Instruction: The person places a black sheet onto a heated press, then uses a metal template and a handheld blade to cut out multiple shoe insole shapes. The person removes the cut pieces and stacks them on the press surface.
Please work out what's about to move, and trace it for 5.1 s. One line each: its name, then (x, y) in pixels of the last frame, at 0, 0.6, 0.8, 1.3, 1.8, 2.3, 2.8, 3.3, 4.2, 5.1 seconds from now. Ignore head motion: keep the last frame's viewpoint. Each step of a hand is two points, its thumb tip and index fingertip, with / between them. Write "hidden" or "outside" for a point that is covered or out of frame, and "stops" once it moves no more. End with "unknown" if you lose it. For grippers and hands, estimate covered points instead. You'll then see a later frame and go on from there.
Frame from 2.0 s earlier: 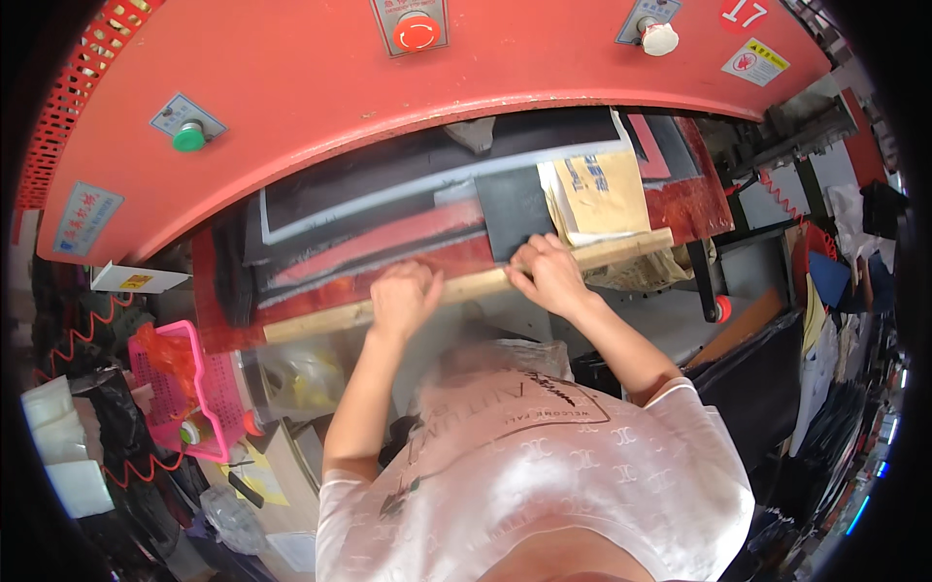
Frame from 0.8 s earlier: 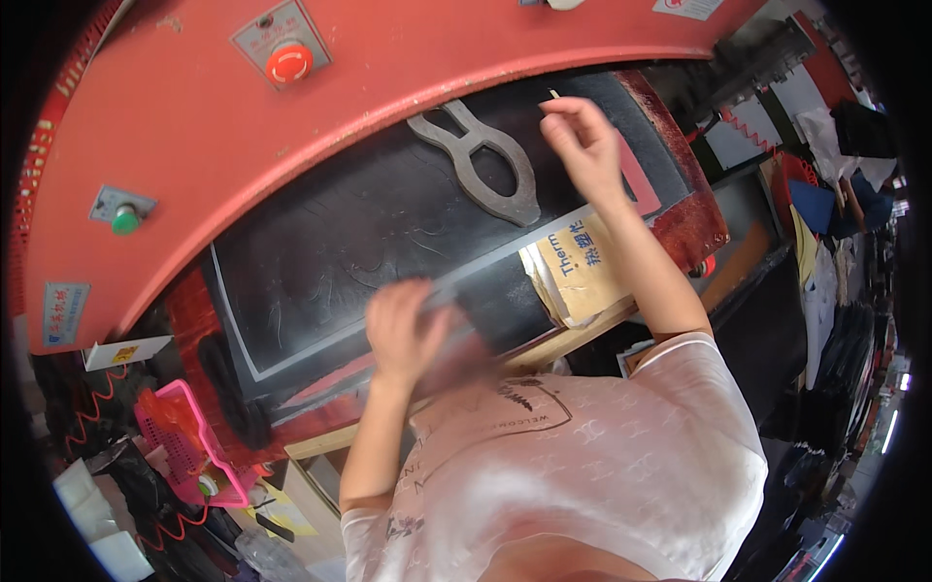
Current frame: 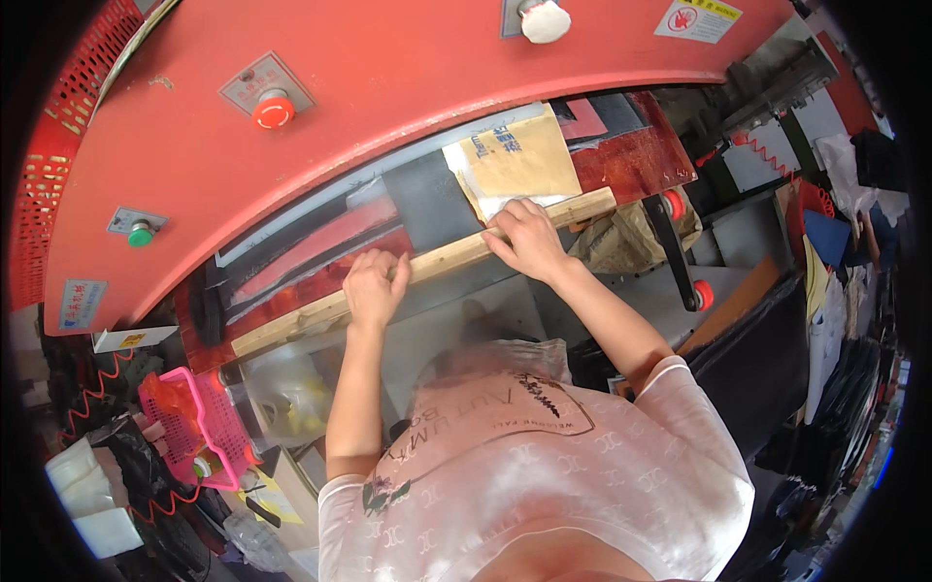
metal insole-shaped cutting die: (456, 177) (456, 177) (456, 177) (485, 258) (553, 217) (536, 219) (528, 160) (528, 160) (528, 160) (595, 235)
red sliding press table with wooden handle: (430, 211) (452, 292) (477, 338) (477, 338) (477, 338) (477, 338) (474, 278) (440, 227) (437, 231) (453, 284)
large black sheet: (401, 263) (401, 263) (401, 263) (401, 263) (401, 263) (415, 279) (417, 248) stops
left hand: (404, 260)/(393, 270) (428, 316)/(416, 307) (436, 347)/(425, 322) (440, 391)/(453, 371) (427, 380)/(441, 370) (407, 383)/(422, 374) (416, 366)/(422, 354) (434, 291)/(430, 288) (454, 330)/(444, 335) (450, 396)/(465, 382)
right hand: (488, 239)/(498, 230) (547, 240)/(522, 237) (670, 201)/(625, 192) (489, 327)/(494, 264) (548, 276)/(560, 218) (528, 269)/(535, 222) (669, 149)/(658, 140) (559, 21)/(539, 39) (534, 344)/(529, 323) (628, 239)/(611, 189)

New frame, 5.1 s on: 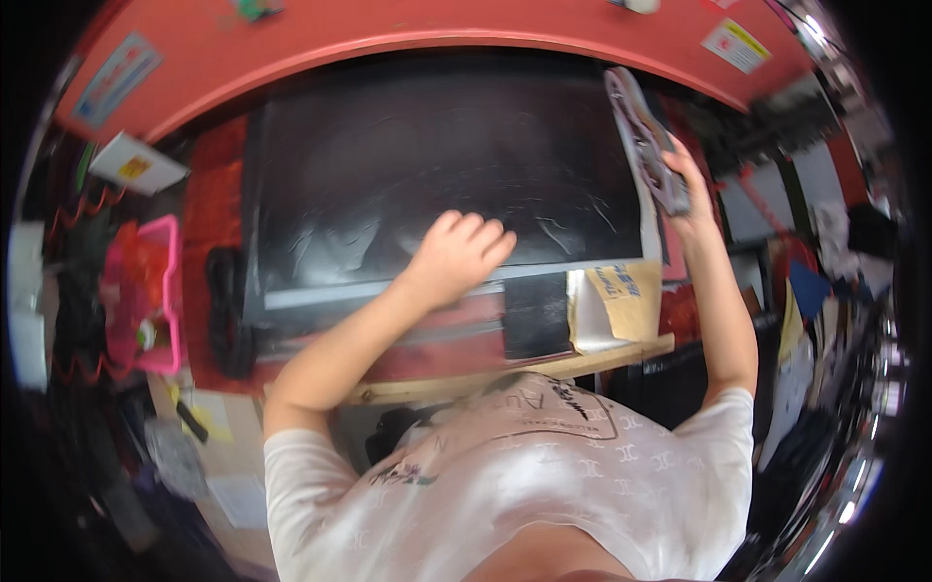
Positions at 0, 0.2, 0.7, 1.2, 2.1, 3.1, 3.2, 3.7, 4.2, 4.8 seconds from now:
metal insole-shaped cutting die: (645, 141) (623, 140) (414, 176) (318, 154) stops
large black sheet: (451, 175) (430, 178) (454, 235) (447, 237) (536, 234) (560, 249) (548, 246) (526, 223) (521, 217) (527, 200)
black cut insole piece: hidden hidden hidden hidden (645, 239) (586, 166) (571, 156) (533, 123) (522, 118) (643, 222)
left hand: (485, 265)/(508, 246) (487, 263)/(493, 257) (555, 370)/(560, 361) (552, 372)/(551, 368) (649, 324)/(672, 283) (600, 137)/(600, 134) (574, 114)/(577, 112) (536, 73)/(535, 71) (520, 66)/(522, 62) (644, 286)/(666, 267)
right hand: (667, 154)/(654, 129) (645, 163)/(632, 130) (420, 212)/(420, 152) (338, 174)/(350, 127) (672, 294)/(666, 274) (654, 310)/(632, 294) (651, 309)/(628, 296) (641, 311)/(621, 307) (639, 315)/(618, 319) (672, 197)/(644, 201)

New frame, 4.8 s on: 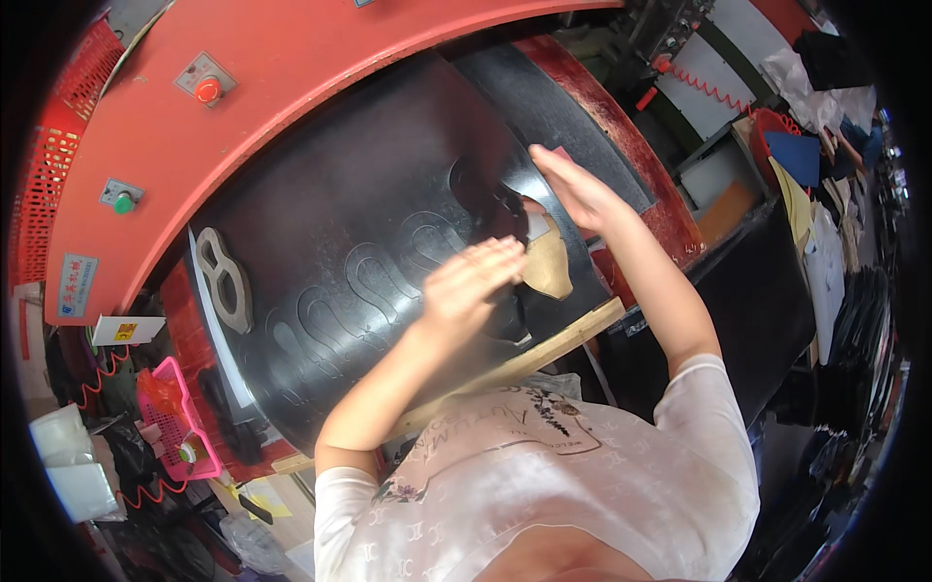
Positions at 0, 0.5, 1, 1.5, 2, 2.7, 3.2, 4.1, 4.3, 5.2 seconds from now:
large black sheet: (386, 240) (393, 237) (393, 231) (394, 230) (409, 242) (378, 241) (378, 250) (371, 242) (369, 243) (387, 247)
black cut insole piece: (488, 211) (509, 218) (521, 228) (534, 240) (511, 220) (378, 247) (373, 263) (395, 222) (399, 219) (458, 230)
left hand: (516, 280)/(524, 253) (462, 140)/(452, 149) (501, 193)/(496, 197) (509, 227)/(516, 216) (448, 170)/(439, 168) (400, 178)/(430, 175) (386, 172)/(419, 164) (398, 173)/(425, 169) (401, 174)/(421, 171) (445, 169)/(438, 154)
right hand: (538, 153)/(517, 171) (492, 157)/(484, 160) (469, 137)/(501, 136) (469, 135)/(493, 141) (484, 143)/(491, 162) (426, 151)/(433, 180) (508, 167)/(510, 162) (513, 136)/(522, 128) (499, 163)/(500, 163) (511, 126)/(511, 129)

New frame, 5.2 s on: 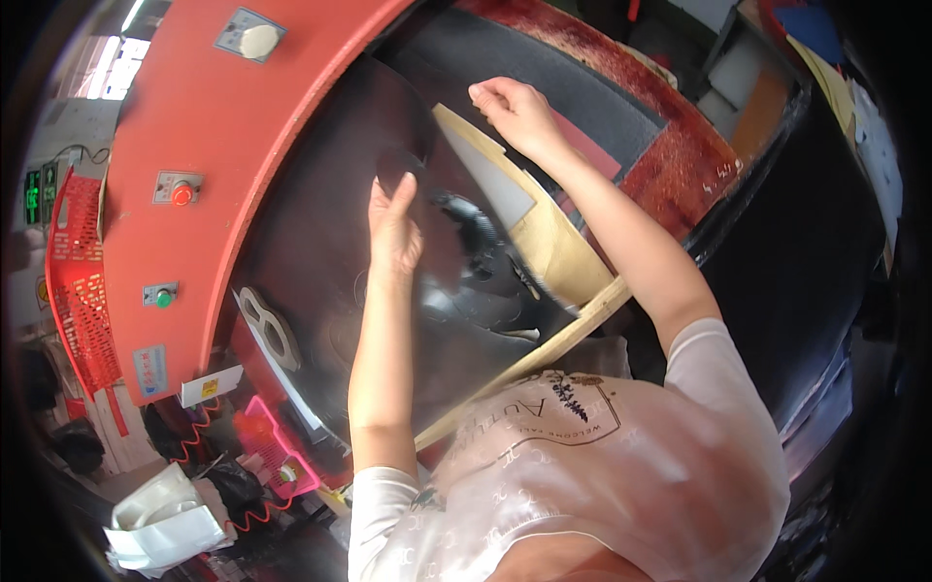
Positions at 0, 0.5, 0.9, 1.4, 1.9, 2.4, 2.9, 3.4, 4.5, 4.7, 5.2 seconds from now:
large black sheet: (379, 269) (390, 264) (387, 257) (376, 273) (393, 290) (381, 295) (392, 298) (402, 284) (396, 272) stops
black cut insole piece: (451, 226) (496, 219) (509, 222) (548, 297) (451, 253) (486, 264) (333, 260) (335, 212) (394, 233) (480, 252) (484, 237)
left hand: (407, 175)/(399, 162) (445, 164)/(431, 157) (459, 218)/(459, 208) (476, 306)/(458, 291) (484, 316)/(459, 256) (537, 338)/(507, 265) (290, 280)/(287, 262) (271, 219)/(276, 216) (361, 245)/(347, 232) (545, 302)/(535, 295) (434, 279)/(406, 256)
right hand: (459, 102)/(469, 102) (433, 136)/(447, 127) (436, 121)/(460, 109) (458, 97)/(471, 77) (521, 258)/(523, 236) (505, 258)/(503, 257) (521, 282)/(505, 244) (534, 266)/(526, 244) (481, 205)/(471, 222) (478, 193)/(475, 213) (456, 234)/(440, 218)

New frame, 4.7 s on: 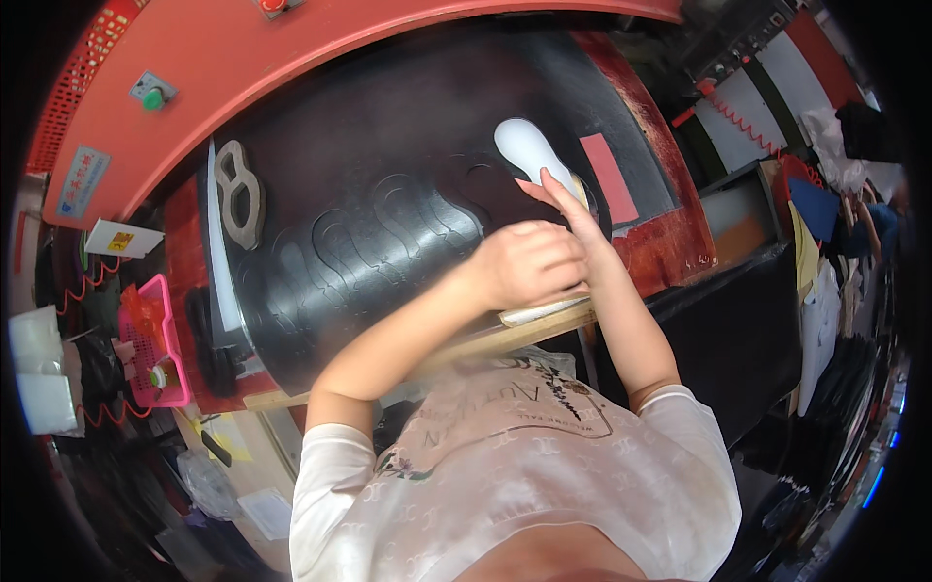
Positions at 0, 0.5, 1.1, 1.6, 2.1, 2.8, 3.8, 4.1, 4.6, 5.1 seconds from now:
large black sheet: (400, 204) (400, 204) (400, 204) (400, 204) (400, 204) (400, 204) (398, 220) (390, 215) (390, 215) (532, 198)
black cut insole piece: (517, 218) (517, 211) (502, 226) (515, 227) (515, 232) (498, 214) stops
black cut insole piece: hidden hidden (424, 232) (424, 232) (424, 232) (424, 232) (432, 243) (428, 250) (396, 216) hidden
left hand: (575, 277)/(576, 266) (485, 215)/(466, 183) (464, 161)/(445, 166) (470, 177)/(462, 171) (472, 162)/(452, 168) (449, 294)/(443, 262) (452, 336)/(462, 268) (412, 260)/(431, 242) (380, 204)/(373, 203) (347, 300)/(351, 264)
right hand: (544, 171)/(518, 189) (517, 190)/(498, 173) (483, 141)/(482, 128) (445, 141)/(429, 129) (447, 125)/(435, 113) (502, 335)/(491, 310) (501, 325)/(472, 344) (503, 323)/(464, 324) (498, 298)/(455, 301) (404, 324)/(401, 291)

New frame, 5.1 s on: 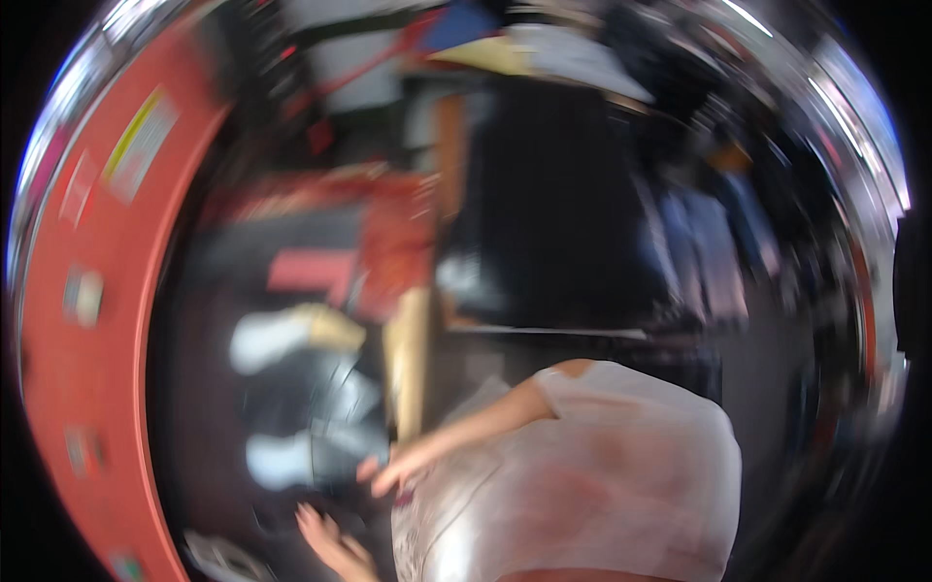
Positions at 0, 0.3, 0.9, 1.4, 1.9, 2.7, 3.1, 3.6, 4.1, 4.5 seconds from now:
large black sheet: (255, 429) (255, 429) (255, 429) (250, 448) (281, 488) (266, 491) (267, 482) (263, 501) (267, 523) (267, 502)
black cut insole piece: hidden hidden hidden outside (322, 554) (291, 575) (283, 566) outside outside outside
left hand: (333, 528)/(305, 512) (338, 516)/(311, 502) (294, 526)/(271, 518) outside (396, 555)/(362, 542) outside outside outside outside outside
right hand: (378, 491)/(355, 477) (382, 490)/(353, 468) (451, 490)/(419, 476) (384, 548)/(372, 551) (384, 534)/(386, 538) (368, 533)/(360, 540) (377, 519)/(373, 523) (380, 541)/(363, 549) (396, 579)/outside (395, 569)/(392, 572)

